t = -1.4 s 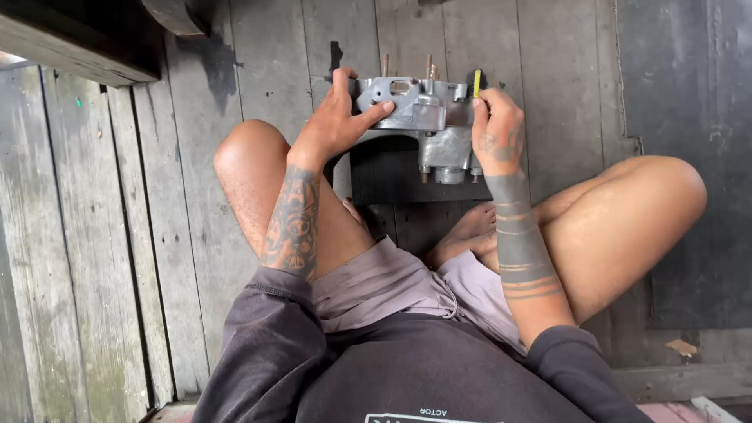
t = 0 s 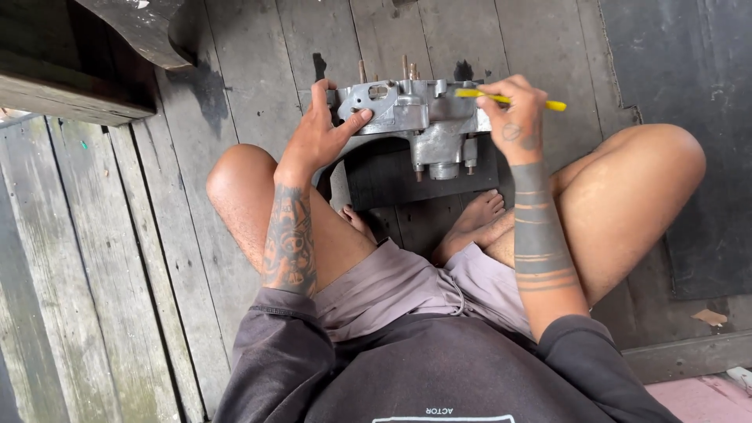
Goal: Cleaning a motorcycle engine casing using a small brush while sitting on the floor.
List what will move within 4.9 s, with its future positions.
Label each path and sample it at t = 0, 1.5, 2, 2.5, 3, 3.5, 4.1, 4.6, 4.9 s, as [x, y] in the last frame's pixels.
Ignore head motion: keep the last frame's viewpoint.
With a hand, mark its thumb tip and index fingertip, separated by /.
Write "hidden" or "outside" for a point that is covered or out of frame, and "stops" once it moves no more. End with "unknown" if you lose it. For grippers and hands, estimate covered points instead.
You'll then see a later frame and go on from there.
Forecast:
small yellow brush: [511, 99] [466, 109] [458, 103] [467, 120] [456, 126] [458, 135] [459, 144] [488, 135] [473, 157]
right hand: [480, 102]/[480, 86] [454, 96]/[453, 93] [449, 99]/[450, 98] [445, 109]/[445, 107] [448, 124]/[446, 121] [454, 134]/[450, 131] [457, 138]/[455, 133] [488, 134]/[489, 127] [464, 136]/[464, 134]

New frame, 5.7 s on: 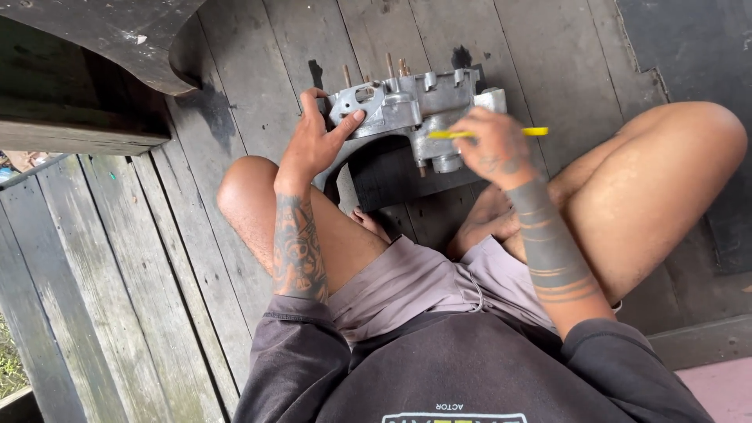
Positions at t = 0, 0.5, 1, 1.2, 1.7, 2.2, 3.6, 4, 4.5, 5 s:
small yellow brush: [489, 133] [550, 95] [558, 93] [524, 105] [575, 91] [564, 92] [476, 85] [481, 94] [476, 87] [478, 127]
right hand: [459, 141]/[453, 136] [511, 96]/[510, 93] [524, 92]/[526, 88] [490, 111]/[487, 112] [543, 86]/[543, 83] [524, 88]/[524, 86] [481, 96]/[479, 93] [487, 99]/[486, 100] [482, 94]/[478, 98] [483, 129]/[481, 132]

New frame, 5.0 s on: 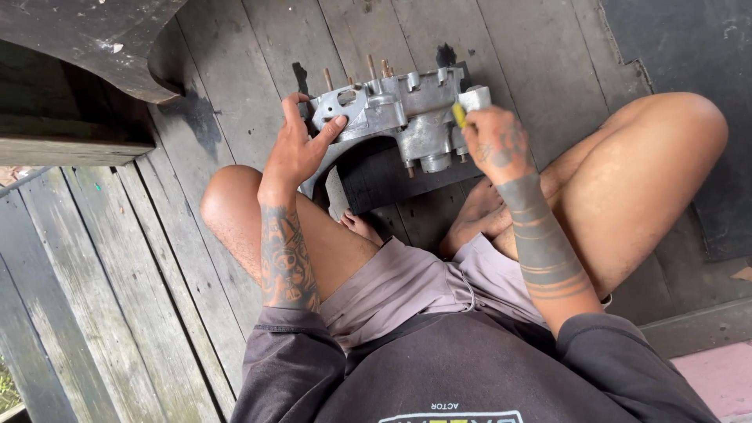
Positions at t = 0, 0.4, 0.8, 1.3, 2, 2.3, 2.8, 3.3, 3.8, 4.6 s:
small yellow brush: [464, 125] [454, 127] [467, 89] [484, 121] [562, 86] [475, 120] [521, 101] [550, 88] [560, 93] [493, 127]
right hand: [469, 126]/[467, 129] [459, 143]/[456, 143] [477, 105]/[470, 91] [461, 127]/[454, 132] [523, 89]/[520, 86] [441, 131]/[438, 135] [483, 105]/[478, 107] [512, 86]/[508, 89] [525, 86]/[527, 81] [463, 127]/[460, 123]

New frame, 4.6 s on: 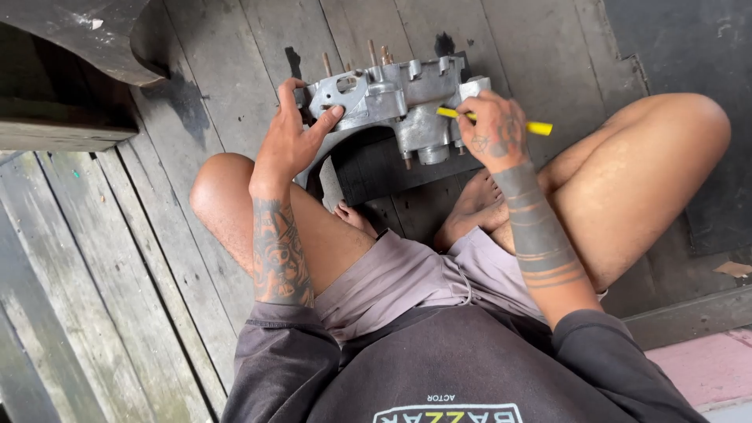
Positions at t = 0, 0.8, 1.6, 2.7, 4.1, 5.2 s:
small yellow brush: [493, 120] [497, 102] [473, 112] [532, 89] [487, 103] [457, 116]
left hand: [341, 104]/[301, 86] [338, 108]/[302, 84] [339, 111]/[304, 89] [342, 105]/[302, 88] [341, 105]/[302, 87] [324, 131]/[291, 108]
right hand: [463, 119]/[460, 115] [461, 107]/[458, 106] [439, 121]/[435, 121] [496, 86]/[495, 83] [448, 114]/[449, 109] [429, 128]/[427, 123]

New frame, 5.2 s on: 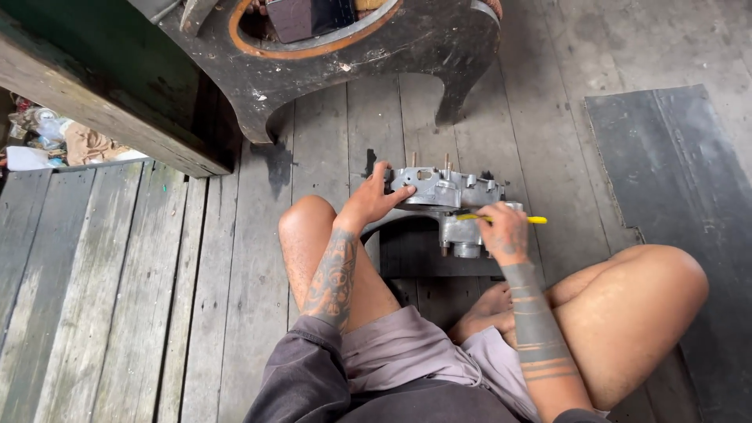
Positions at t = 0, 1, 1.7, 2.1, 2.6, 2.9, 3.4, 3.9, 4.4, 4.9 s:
small yellow brush: [501, 219] [503, 210] [493, 148] [501, 155] [497, 168] [498, 158] [500, 158] [504, 145] [494, 163] [520, 143]
left hand: [414, 187]/[389, 170] [402, 186]/[380, 171] [404, 191]/[378, 173] [398, 195]/[369, 164] [399, 171]/[372, 132] [378, 184]/[359, 157] [389, 197]/[377, 167] [393, 195]/[382, 172] [385, 188]/[380, 161] [388, 203]/[386, 162]
right hand: [476, 222]/[477, 217] [506, 218]/[505, 207] [498, 155]/[484, 145] [499, 156]/[503, 157] [493, 165]/[499, 170] [493, 154]/[500, 159] [496, 159]/[504, 157] [497, 146]/[505, 144] [492, 164]/[496, 165] [516, 145]/[523, 141]

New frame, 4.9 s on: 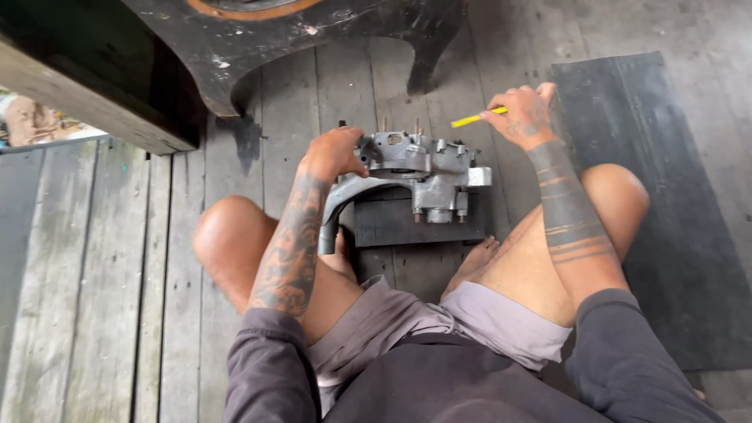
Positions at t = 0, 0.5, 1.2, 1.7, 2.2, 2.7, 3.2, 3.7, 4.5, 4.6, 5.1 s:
small yellow brush: [489, 115] [468, 127] [482, 117] [470, 123] [480, 109] [464, 128] [470, 121] [448, 141] [449, 135] [463, 123] [451, 134]
right hand: [485, 116]/[492, 113] [466, 126]/[470, 128] [474, 122]/[481, 117] [460, 125]/[470, 123] [470, 112]/[480, 109] [454, 134]/[463, 129] [458, 126]/[470, 122] [439, 147]/[444, 143] [441, 138]/[448, 139] [458, 123]/[466, 125] [438, 138]/[450, 138]

